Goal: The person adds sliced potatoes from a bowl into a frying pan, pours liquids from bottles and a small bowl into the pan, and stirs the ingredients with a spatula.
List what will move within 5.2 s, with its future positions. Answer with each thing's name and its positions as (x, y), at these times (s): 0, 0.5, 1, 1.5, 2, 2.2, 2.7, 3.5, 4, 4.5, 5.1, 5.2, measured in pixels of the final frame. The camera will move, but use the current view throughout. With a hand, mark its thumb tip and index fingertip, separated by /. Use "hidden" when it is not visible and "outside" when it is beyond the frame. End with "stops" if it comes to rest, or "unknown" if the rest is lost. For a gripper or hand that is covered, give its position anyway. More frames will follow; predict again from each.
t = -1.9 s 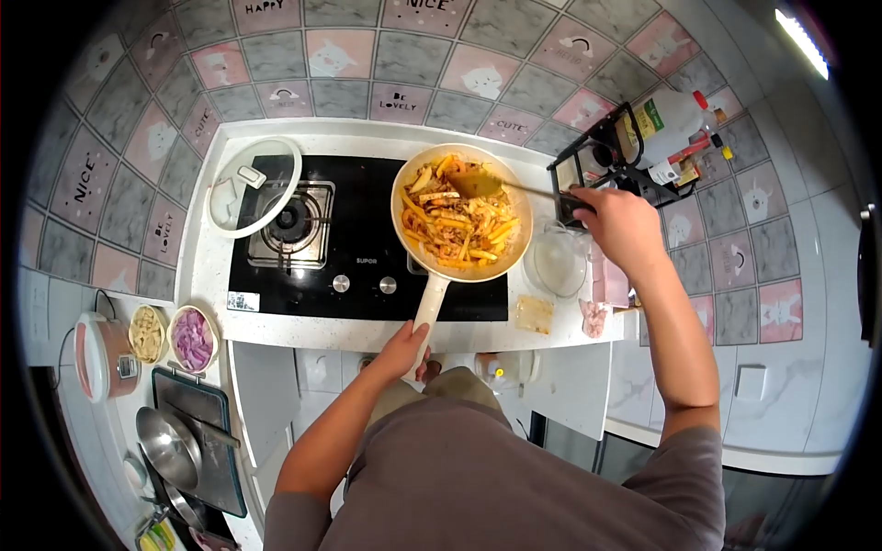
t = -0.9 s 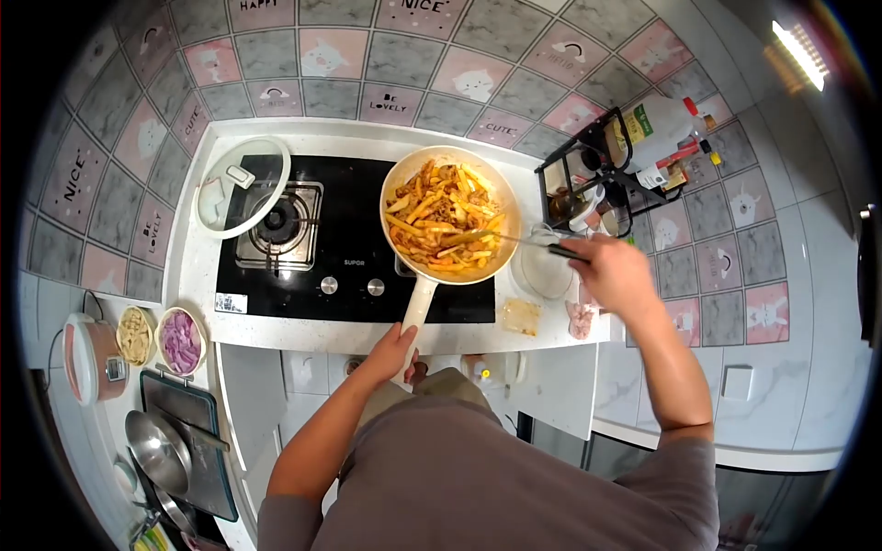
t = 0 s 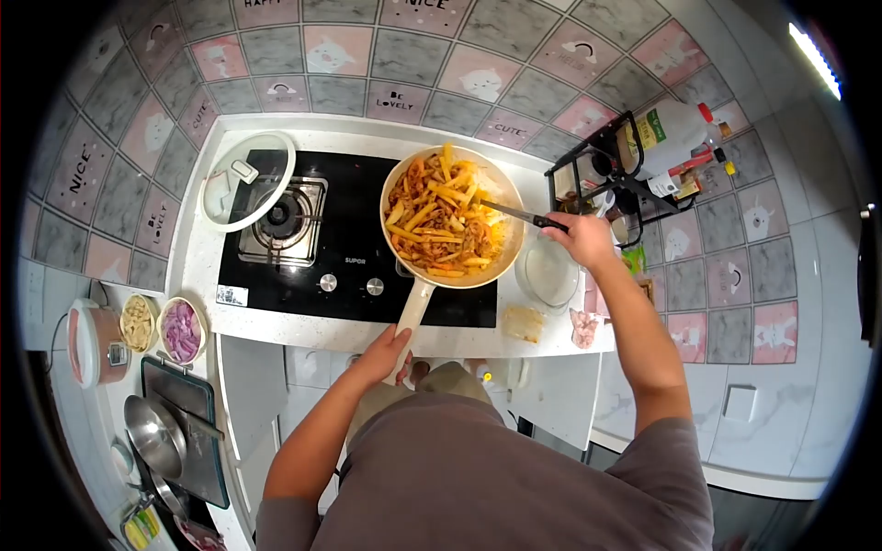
slotted spatula with black handle: (504, 209) (542, 241) (511, 257) (527, 199) (498, 192) (515, 204) (517, 267) (486, 235) (484, 256) (543, 267) (541, 225) (521, 224)
left hand: (408, 330)/(411, 338) (408, 330)/(411, 340) (409, 330)/(412, 339) (408, 331)/(411, 337) (406, 331)/(411, 335) (407, 331)/(410, 337) (409, 330)/(410, 338) (408, 329)/(410, 339) (402, 326)/(407, 340) (377, 299)/(368, 282) (383, 309)/(378, 301) (387, 314)/(398, 321)
right hand: (546, 232)/(553, 220) (608, 273)/(604, 251) (569, 285)/(557, 268) (572, 211)/(570, 203) (551, 197)/(550, 182) (574, 209)/(569, 190) (570, 283)/(562, 266) (549, 263)/(537, 242) (554, 277)/(536, 258) (602, 296)/(598, 277) (595, 261)/(591, 243) (555, 261)/(552, 241)

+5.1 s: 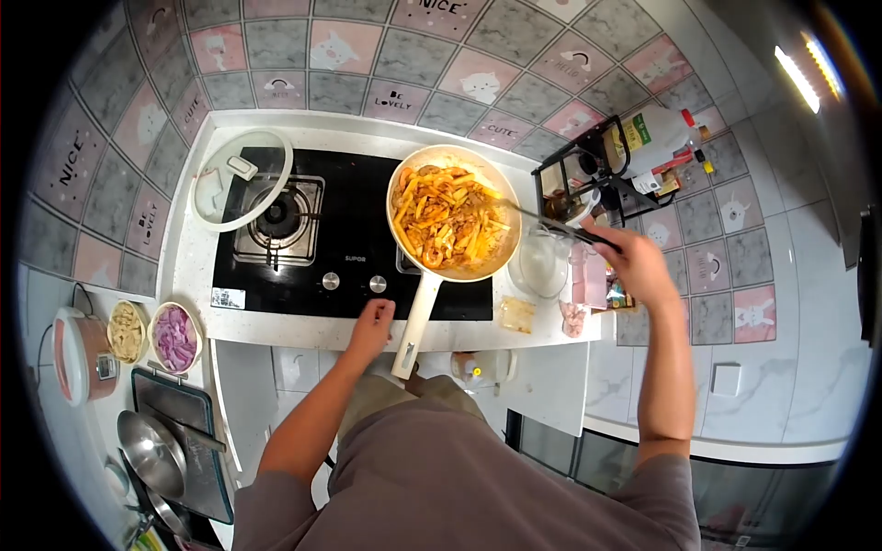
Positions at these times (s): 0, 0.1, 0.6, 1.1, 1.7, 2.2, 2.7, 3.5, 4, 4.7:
slotted spatula with black handle: (546, 220) (525, 220) (471, 265) (466, 282) stops
empty clear yellowish sauce packet: (515, 314) (515, 314) (515, 314) (515, 314) (514, 314) (509, 320) (495, 361) outside outside outside
left hand: (388, 305)/(381, 298) (396, 309)/(405, 316) (391, 330)/(399, 331) (368, 376)/(366, 372) (418, 429)/(413, 424) (448, 412)/(444, 405) (429, 444)/(424, 439) outside outside outside
right hand: (599, 251)/(594, 235) (560, 252)/(556, 234) (485, 338)/(501, 300) (512, 343)/(505, 334) (521, 318)/(529, 296) (512, 306)/(509, 301) (500, 347)/(501, 346) outside outside outside

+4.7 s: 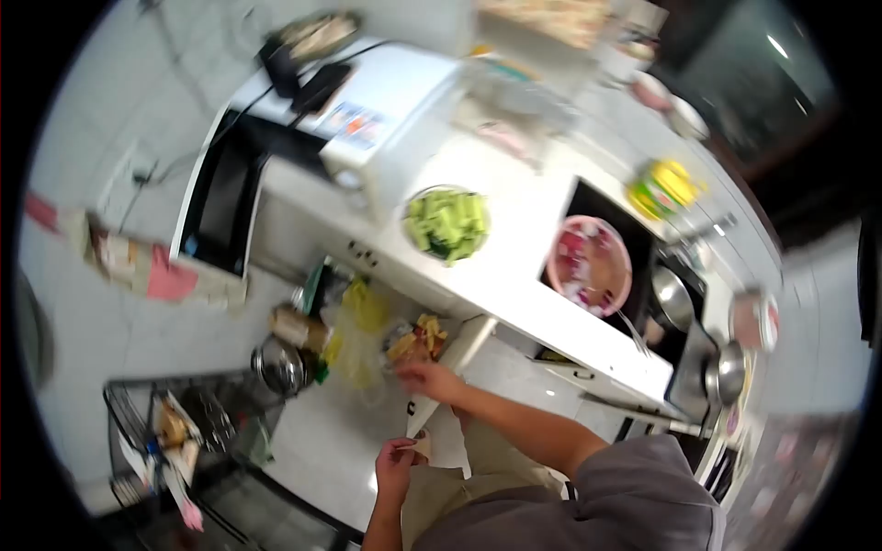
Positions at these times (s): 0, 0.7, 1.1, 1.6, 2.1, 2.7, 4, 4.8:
clear glass bowl: outside outside outside outside (655, 460) (632, 254) (600, 256) (616, 260)
left hand: (408, 449)/(408, 442) (604, 538)/(605, 536) outside outside (643, 475)/(636, 457) (601, 364)/(596, 358) (588, 299)/(585, 299) (611, 283)/(608, 283)
right hand: (405, 385)/(398, 372) outside outside outside (657, 486)/(662, 468) (649, 268)/(657, 235) (619, 281)/(608, 279) (634, 258)/(641, 247)

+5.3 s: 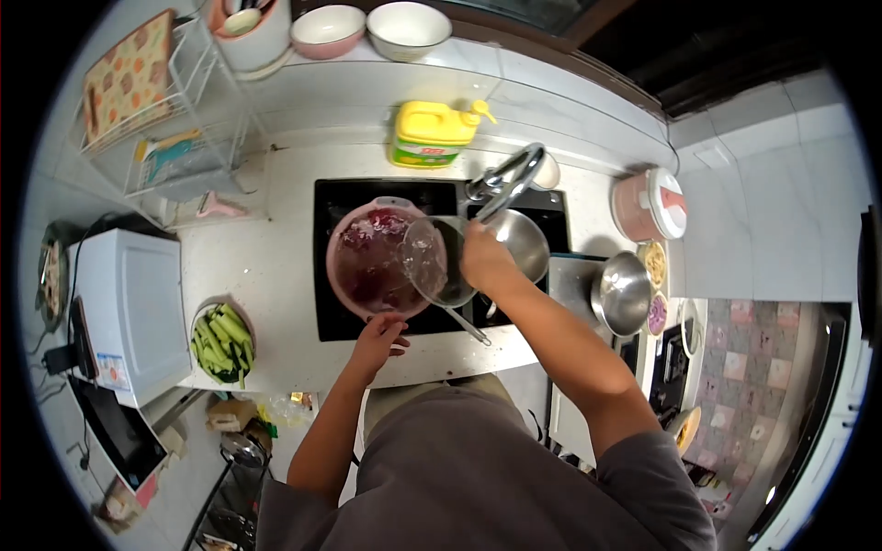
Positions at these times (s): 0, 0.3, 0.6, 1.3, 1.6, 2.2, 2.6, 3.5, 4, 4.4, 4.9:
clear glass bowl: (441, 260) (508, 256) (513, 248) (509, 248) (527, 248) (527, 248) hidden hidden hidden hidden hidden
large stainless steel bowl: (623, 293) (623, 293) (623, 293) (623, 293) (623, 293) (618, 289) (529, 246) (517, 245) stops
small light blue bowl with white inside: (546, 171) (546, 171) (546, 171) (546, 171) (546, 171) (546, 171) (546, 171) (546, 171) (556, 168) (562, 197) (480, 253)
left hand: (398, 323)/(402, 319) (464, 290)/(453, 276) (504, 266)/(489, 262) (483, 266)/(477, 257) (518, 279)/(515, 276) (560, 308)/(555, 307) (504, 291)/(494, 284) (488, 318)/(481, 317) (455, 324)/(452, 319) (460, 295)/(459, 290) (476, 273)/(456, 242)
right hand: (470, 253)/(476, 220) (535, 274)/(538, 266) (542, 263)/(541, 262) (540, 259)/(543, 252) (573, 277)/(574, 258) (612, 326)/(606, 325) (567, 278)/(560, 279) (567, 188)/(563, 191) (567, 181)/(564, 162) (577, 218)/(570, 181) (503, 252)/(491, 236)

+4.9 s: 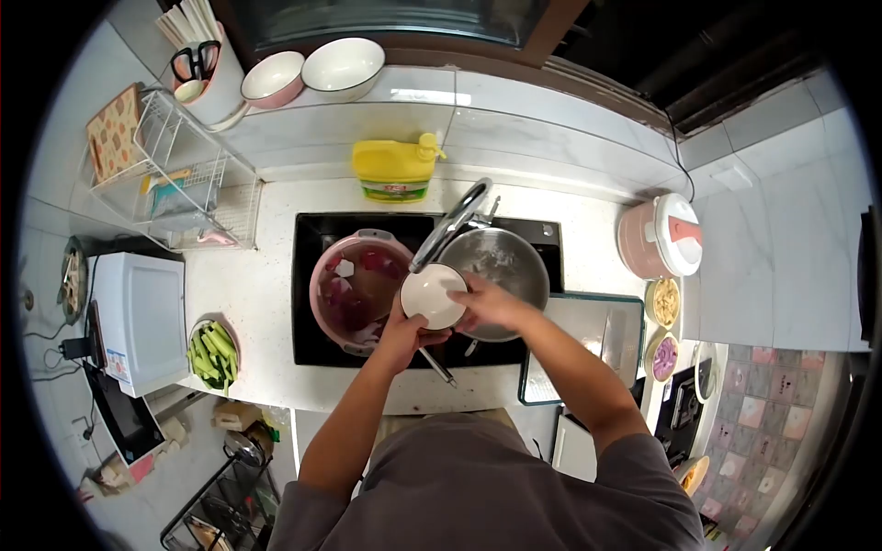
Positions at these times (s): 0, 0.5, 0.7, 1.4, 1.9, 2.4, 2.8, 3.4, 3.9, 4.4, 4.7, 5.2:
small light blue bowl with white inside: (434, 296) (405, 283) (400, 288) (397, 290) (403, 300) (387, 338) (388, 301) (392, 305) (395, 301) (406, 308) (456, 336) (575, 379)
left hand: (425, 318)/(414, 283) (399, 307)/(387, 276) (395, 314)/(381, 281) (386, 293)/(386, 282) (394, 302)/(399, 301) (370, 307)/(388, 345) (376, 304)/(370, 284) (376, 306)/(375, 289) (379, 309)/(374, 287) (390, 316)/(384, 294) (435, 338)/(432, 312) (551, 365)/(547, 354)
right hand: (457, 297)/(452, 277) (503, 222)/(504, 202) (421, 294)/(438, 257) (417, 297)/(417, 274) (403, 306)/(420, 276) (403, 314)/(391, 339) (407, 302)/(403, 292) (426, 297)/(430, 286) (469, 224)/(481, 206) (489, 235)/(496, 211) (492, 335)/(482, 308) (590, 397)/(597, 360)

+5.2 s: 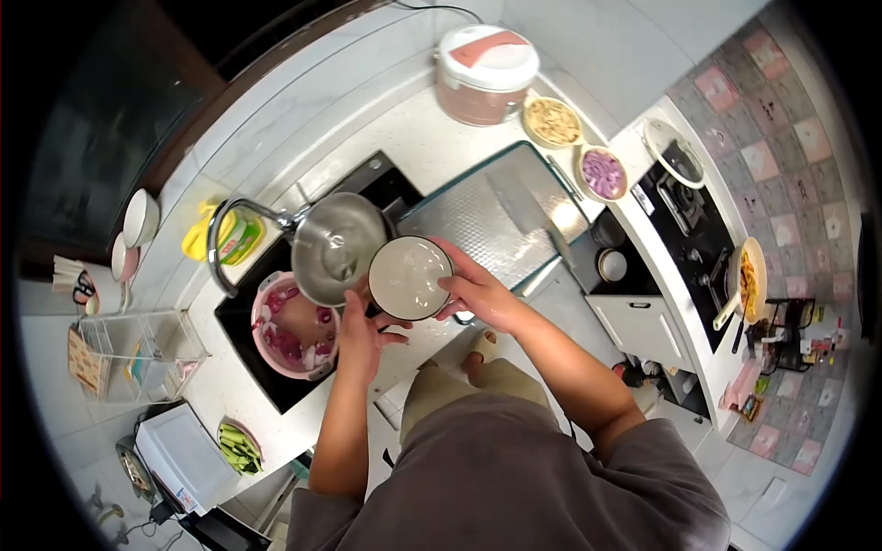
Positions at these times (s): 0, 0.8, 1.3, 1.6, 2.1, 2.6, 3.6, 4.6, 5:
small light blue bowl with white inside: (411, 278) (749, 301) (770, 313) (771, 305) (780, 294) (801, 292) (505, 338) (265, 315) (266, 320)
left hand: (348, 288)/(377, 275) (687, 286)/(686, 281) (720, 279)/(719, 275) (719, 279)/(717, 274) (724, 296)/(722, 290) (724, 299)/(723, 295) (507, 369)/(464, 346) (266, 337)/(249, 325) (271, 344)/(259, 328)
right hand: (443, 285)/(430, 242) (757, 322)/(755, 306) (773, 322)/(773, 319) (775, 314)/(777, 307) (785, 306)/(791, 290) (799, 309)/(807, 287) (552, 299)/(522, 282) (292, 277)/(289, 265) (268, 299)/(276, 297)

